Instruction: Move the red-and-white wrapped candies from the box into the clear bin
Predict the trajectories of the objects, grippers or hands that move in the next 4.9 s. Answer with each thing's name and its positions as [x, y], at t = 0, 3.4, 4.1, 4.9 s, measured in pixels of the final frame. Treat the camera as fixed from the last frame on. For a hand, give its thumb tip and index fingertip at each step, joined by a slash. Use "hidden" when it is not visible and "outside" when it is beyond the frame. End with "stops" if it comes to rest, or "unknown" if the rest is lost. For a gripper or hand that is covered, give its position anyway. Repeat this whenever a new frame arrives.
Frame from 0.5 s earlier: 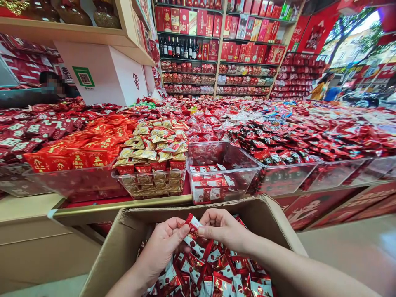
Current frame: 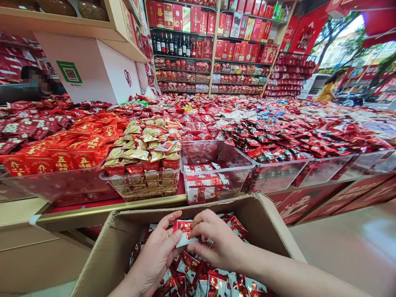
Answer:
right hand: [192, 249]/[191, 240] [188, 165]/[188, 162] [192, 168]/[191, 171] [194, 167]/[188, 171]

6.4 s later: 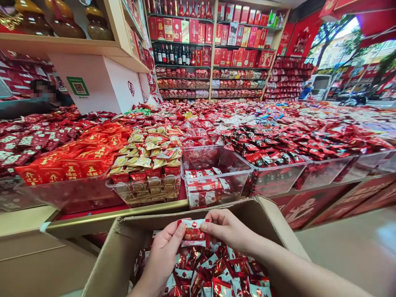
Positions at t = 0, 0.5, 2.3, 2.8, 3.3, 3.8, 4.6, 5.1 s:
red-and-white wrapped candy: hidden hidden hidden hidden hidden [196, 254] [201, 247] [199, 241]
right hand: [201, 228]/[205, 233] [210, 225]/[200, 220] [205, 177]/[202, 176] [206, 176]/[204, 175] [199, 154]/[198, 155] [200, 258]/[203, 257] [202, 250]/[208, 243] [204, 243]/[205, 241]

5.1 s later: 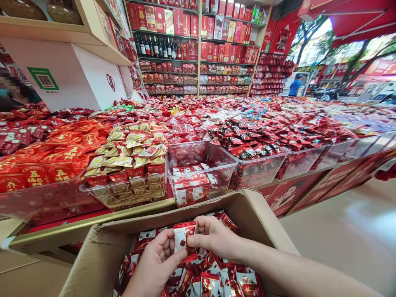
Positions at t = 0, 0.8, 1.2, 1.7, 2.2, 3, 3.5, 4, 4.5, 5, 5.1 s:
red-and-white wrapped candy: [184, 238] [178, 157] hidden hidden hidden hidden hidden hidden hidden hidden hidden
red-and-white wrapped candy: hidden hidden hidden hidden hidden [197, 246] [214, 154] [212, 155] [193, 258] [200, 164] [210, 149]
right hand: [189, 240]/[191, 237] [176, 151]/[177, 153] [171, 153]/[170, 154] unknown

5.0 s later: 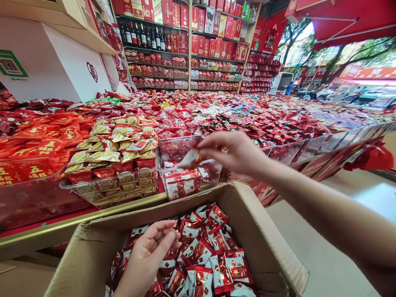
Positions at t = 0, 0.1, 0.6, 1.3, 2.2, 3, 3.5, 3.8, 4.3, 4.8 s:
red-and-white wrapped candy: [190, 158] [200, 144] hidden hidden hidden hidden hidden hidden hidden hidden
left hand: [176, 234]/[175, 225] [175, 232]/[174, 224] [177, 234]/[177, 229] [177, 239]/[179, 236] [178, 244]/[179, 242] [166, 189]/[177, 179] [185, 181]/[183, 177] [195, 178]/[191, 178] [202, 175]/[197, 177] [205, 173]/[204, 176]
right hand: [200, 159]/[195, 159] [206, 143]/[201, 141] [204, 175]/[204, 173] [199, 179]/[203, 179] [194, 178]/[198, 180] [193, 179]/[194, 179] [193, 178]/[194, 177] [193, 178]/[193, 177] [196, 178]/[193, 176] [197, 178]/[192, 175]

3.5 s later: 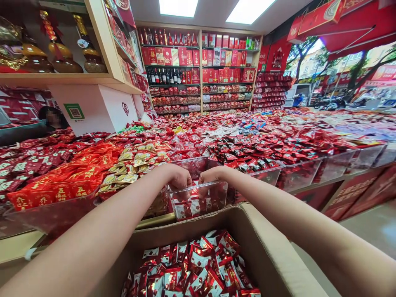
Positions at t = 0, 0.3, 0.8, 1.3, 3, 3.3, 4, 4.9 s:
left hand: [191, 201]/[190, 197] [201, 198]/[198, 198] [207, 196]/[204, 198] [211, 194]/[210, 197] [211, 190]/[212, 197] [212, 189]/[210, 197] [220, 223]/[213, 201] [209, 232]/[204, 225]
right hand: [199, 198]/[202, 197] [199, 198]/[201, 197] [203, 198]/[201, 195] [205, 198]/[201, 194] [227, 243]/[218, 240] [221, 245]/[214, 235] [222, 216]/[222, 218] [221, 214]/[218, 223]

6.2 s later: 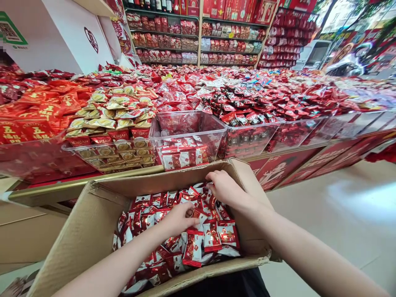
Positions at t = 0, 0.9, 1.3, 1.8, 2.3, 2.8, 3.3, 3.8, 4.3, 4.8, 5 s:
left hand: [199, 220]/[196, 215] [180, 205]/[179, 193] [174, 208]/[176, 200] [184, 231]/[183, 229] [177, 234]/[176, 232] [184, 227]/[183, 225] [186, 198]/[190, 190] [189, 199]/[192, 195] [162, 217]/[168, 213] [167, 225]/[169, 214] [166, 230]/[165, 222]
right hand: [208, 184]/[206, 181] [206, 195]/[204, 196] [202, 221]/[201, 219] [206, 216]/[204, 216] [220, 225]/[221, 224] [220, 244]/[219, 232] [192, 190]/[184, 189] [187, 183]/[192, 191] [202, 207]/[200, 205] [208, 220]/[208, 215] [207, 218]/[207, 213]

